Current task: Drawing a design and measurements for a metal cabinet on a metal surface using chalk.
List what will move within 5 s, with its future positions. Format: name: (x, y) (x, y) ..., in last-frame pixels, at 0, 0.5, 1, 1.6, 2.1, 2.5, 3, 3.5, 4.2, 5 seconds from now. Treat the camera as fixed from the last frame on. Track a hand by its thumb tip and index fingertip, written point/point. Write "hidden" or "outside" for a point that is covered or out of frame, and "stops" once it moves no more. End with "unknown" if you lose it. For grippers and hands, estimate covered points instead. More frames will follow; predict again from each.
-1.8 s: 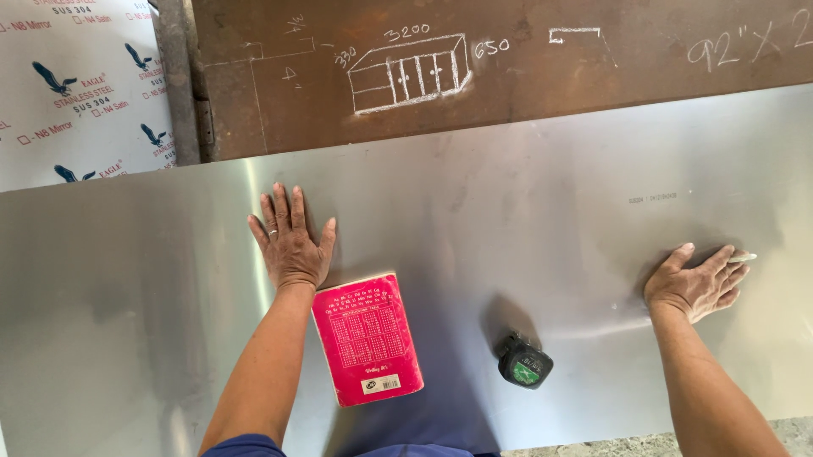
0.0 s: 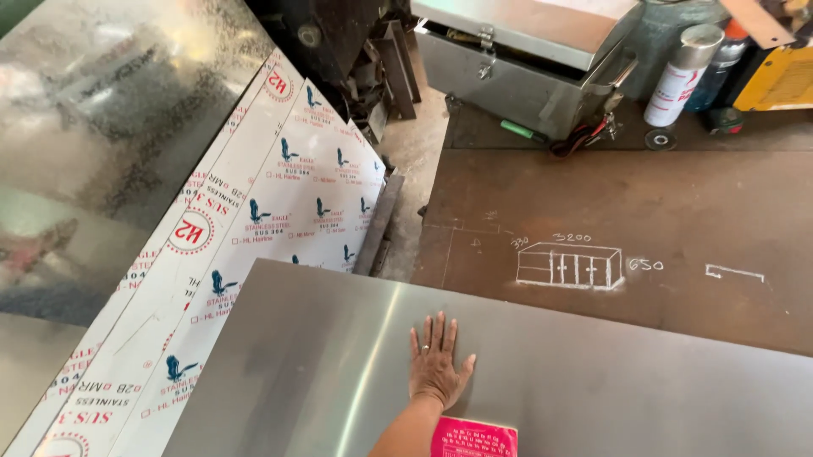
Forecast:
left hand: (471, 358)/(451, 318) (473, 364)/(452, 324) (455, 358)/(440, 316) (453, 352)/(437, 312) stops

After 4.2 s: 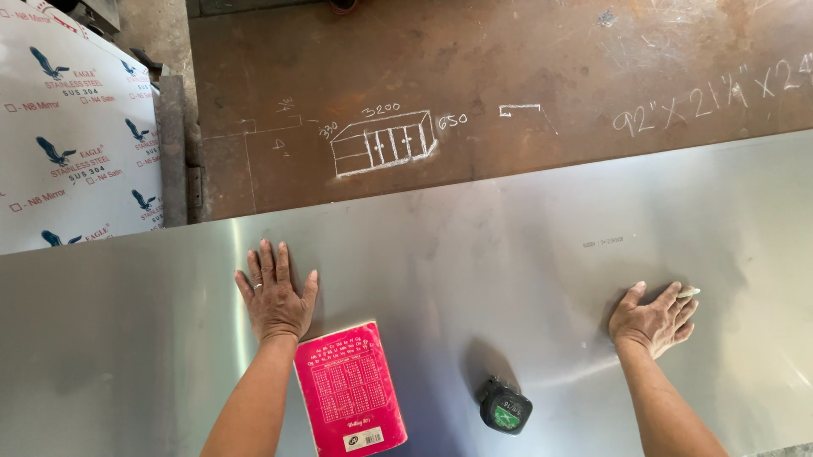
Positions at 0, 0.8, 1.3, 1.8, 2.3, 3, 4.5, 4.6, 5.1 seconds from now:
white chalk stick: (689, 292) (688, 291) (689, 291) (690, 291) (691, 291) (689, 294) (658, 296) (664, 300) (673, 306)
left hand: (314, 275)/(280, 243) (314, 275)/(280, 244) (313, 275)/(280, 244) (313, 274)/(281, 243) (314, 274)/(281, 242) (310, 275)/(281, 242) (314, 290)/(295, 258) (294, 296)/(268, 264) (305, 301)/(279, 267)
right hand: (640, 285)/(683, 284) (640, 284)/(682, 283) (640, 284)/(683, 282) (641, 284)/(684, 283) (642, 285)/(683, 283) (640, 286)/(682, 285) (613, 291)/(651, 288) (618, 293)/(656, 291) (629, 300)/(665, 299)

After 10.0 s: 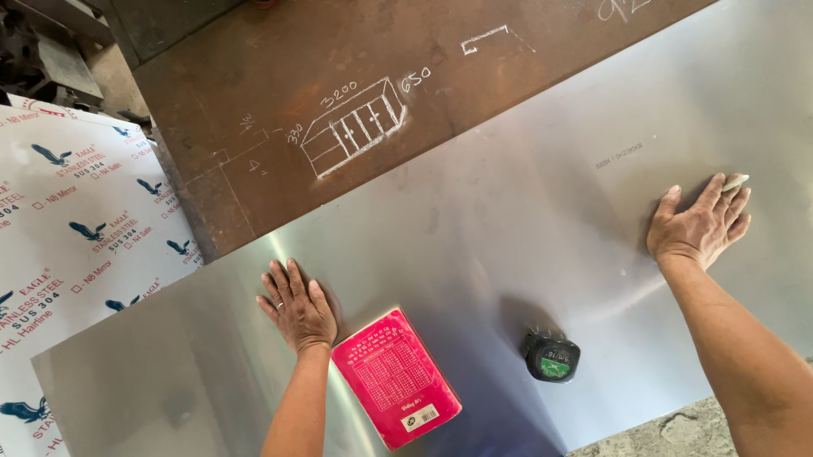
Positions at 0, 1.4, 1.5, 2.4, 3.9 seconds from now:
white chalk stick: (737, 182) (738, 179) (738, 179) (741, 180) (475, 51)
right hand: (673, 189)/(726, 176) (674, 187)/(727, 174) (674, 187)/(727, 174) (676, 189)/(730, 175) (479, 47)/(483, 49)

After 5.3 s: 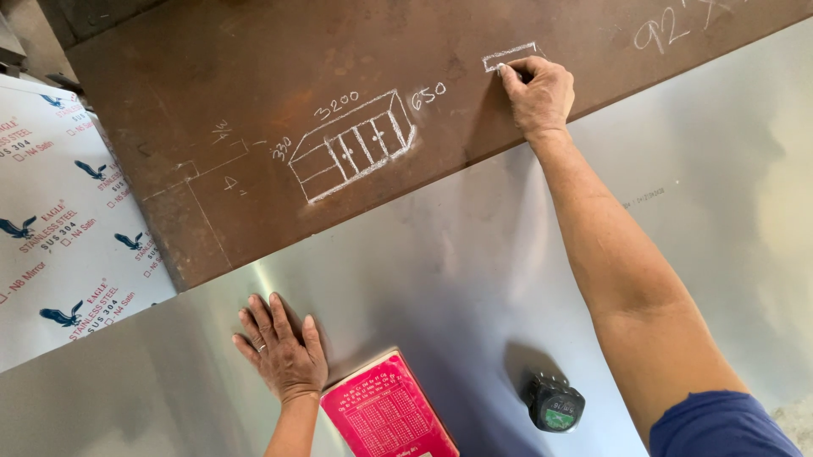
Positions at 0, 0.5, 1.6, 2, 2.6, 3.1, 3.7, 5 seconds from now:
white chalk stick: (502, 67) (502, 68) (661, 157) (701, 238) hidden hidden hidden hidden
left hand: (310, 318)/(271, 295) (311, 317)/(273, 295) (308, 316)/(271, 295) (309, 316)/(272, 294) (306, 303)/(270, 280) (307, 302)/(271, 279) (309, 297)/(272, 275) (310, 296)/(272, 274)
right hand: (505, 67)/(509, 68) (504, 69)/(510, 69) (669, 160)/(671, 167) (712, 235)/(707, 247) (701, 223)/(708, 244) (704, 220)/(715, 234) stops

